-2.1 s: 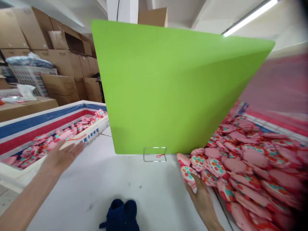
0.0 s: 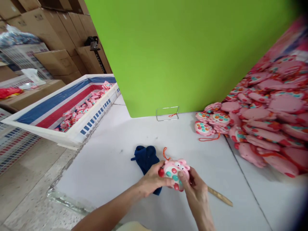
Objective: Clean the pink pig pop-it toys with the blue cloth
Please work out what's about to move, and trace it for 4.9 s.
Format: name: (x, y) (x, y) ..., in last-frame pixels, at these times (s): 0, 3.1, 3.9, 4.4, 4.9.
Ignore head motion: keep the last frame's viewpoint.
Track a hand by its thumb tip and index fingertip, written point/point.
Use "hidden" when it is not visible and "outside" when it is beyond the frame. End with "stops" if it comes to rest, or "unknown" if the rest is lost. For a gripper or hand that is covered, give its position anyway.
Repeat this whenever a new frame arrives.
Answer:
pink pig pop-it toy: hidden hidden outside outside (261, 215)
wooden-handled knife: (216, 194) (216, 194) (216, 194) (215, 194) (199, 207)

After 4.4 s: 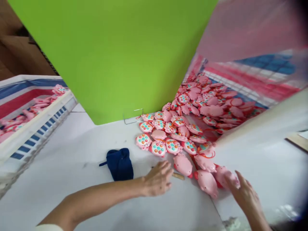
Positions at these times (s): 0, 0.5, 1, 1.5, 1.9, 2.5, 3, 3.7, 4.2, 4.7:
pink pig pop-it toy: (225, 177) (197, 177) (164, 176) (124, 176) (121, 165) (118, 173) (116, 173) hidden hidden hidden
pink pig pop-it toy: (143, 141) (143, 141) (143, 141) (143, 141) (143, 141) (143, 141) (143, 141) (143, 142) (131, 151) (132, 156)
dark blue cloth: (120, 165) (120, 172) (91, 209) (53, 207) stops
wooden-handled knife: (173, 174) (160, 191) stops
left hand: (170, 181)/(172, 170) (132, 170)/(134, 156) (120, 190)/(122, 167) (115, 182)/(120, 165) (110, 165)/(117, 162) (109, 172)/(115, 166) (108, 174)/(115, 169) (53, 146)/(60, 143) (112, 156)/(117, 156) (124, 161)/(127, 157)

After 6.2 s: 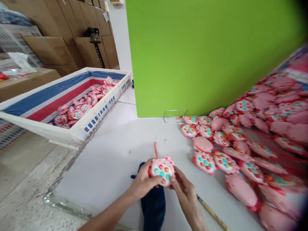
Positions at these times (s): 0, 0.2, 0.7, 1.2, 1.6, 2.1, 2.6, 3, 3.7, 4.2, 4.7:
pink pig pop-it toy: (162, 171) (120, 125) hidden hidden hidden hidden hidden hidden hidden hidden hidden
pink pig pop-it toy: (205, 162) (205, 162) (190, 163) (171, 169) (168, 174) (147, 155) hidden hidden hidden hidden hidden
pink pig pop-it toy: (203, 144) (203, 144) (203, 144) (203, 144) (203, 144) (203, 144) (198, 142) (176, 157) (161, 169) (163, 168) (95, 106)
left hand: (163, 175)/(160, 160) (118, 132)/(118, 129) (168, 166)/(166, 162) (172, 176)/(169, 158) (167, 169)/(168, 162) (147, 158)/(143, 146) (135, 144)/(135, 142) (164, 163)/(162, 155) (168, 174)/(163, 162) (169, 179)/(166, 164) (106, 127)/(109, 126)
right hand: (174, 175)/(174, 165) (197, 171)/(200, 164) (187, 168)/(189, 158) (176, 175)/(179, 163) (175, 176)/(175, 167) (182, 170)/(183, 164) (194, 147)/(198, 140) (187, 159)/(183, 162) (183, 170)/(182, 161) (171, 173)/(170, 164) (229, 165)/(229, 160)

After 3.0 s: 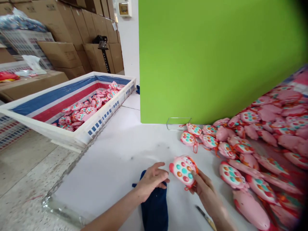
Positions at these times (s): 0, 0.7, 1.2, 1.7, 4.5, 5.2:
pink pig pop-it toy: (184, 170) (170, 180) (170, 181) (103, 112) hidden hidden
pink pig pop-it toy: (232, 175) (232, 175) (232, 175) (233, 176) (134, 115) (98, 90)
left hand: (168, 174)/(165, 165) (172, 186)/(166, 172) (173, 192)/(170, 175) (110, 132)/(114, 131) (135, 110)/(134, 112) (95, 89)/(98, 95)
right hand: (191, 170)/(187, 174) (187, 183)/(186, 173) (175, 185)/(174, 175) (236, 180)/(235, 174) (186, 164)/(187, 161) (185, 141)/(181, 141)

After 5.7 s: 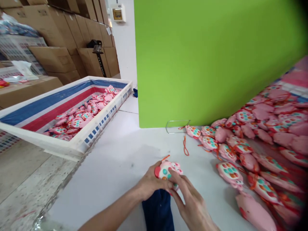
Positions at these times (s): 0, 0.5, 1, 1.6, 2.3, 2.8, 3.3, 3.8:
pink pig pop-it toy: (168, 172) (174, 197) (181, 227) outside (172, 209) (154, 191) (141, 187) (147, 189)
dark blue cloth: (158, 210) (158, 210) (158, 210) (158, 210) (158, 210) (158, 210) (177, 206) hidden
left hand: (176, 187)/(173, 166) (180, 216)/(171, 182) outside/(179, 213) outside/(175, 225) (170, 207)/(169, 192) (150, 185)/(152, 180) (143, 180)/(142, 174) (148, 187)/(157, 190)
right hand: (173, 186)/(169, 170) (190, 211)/(186, 195) outside/(190, 215) outside (186, 215)/(181, 198) (168, 217)/(170, 194) (170, 200)/(169, 190) unknown

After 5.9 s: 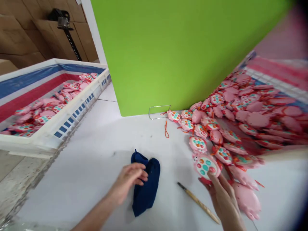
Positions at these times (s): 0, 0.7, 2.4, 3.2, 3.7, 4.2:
pink pig pop-it toy: (201, 172) (149, 175) hidden hidden hidden hidden
pink pig pop-it toy: (247, 200) hidden (239, 189) (161, 192) (151, 172) (147, 181)
left hand: (143, 166)/(143, 165) (154, 179)/(151, 160) (91, 135)/(99, 132) (162, 189)/(163, 181) (150, 171)/(148, 165) (148, 180)/(148, 167)

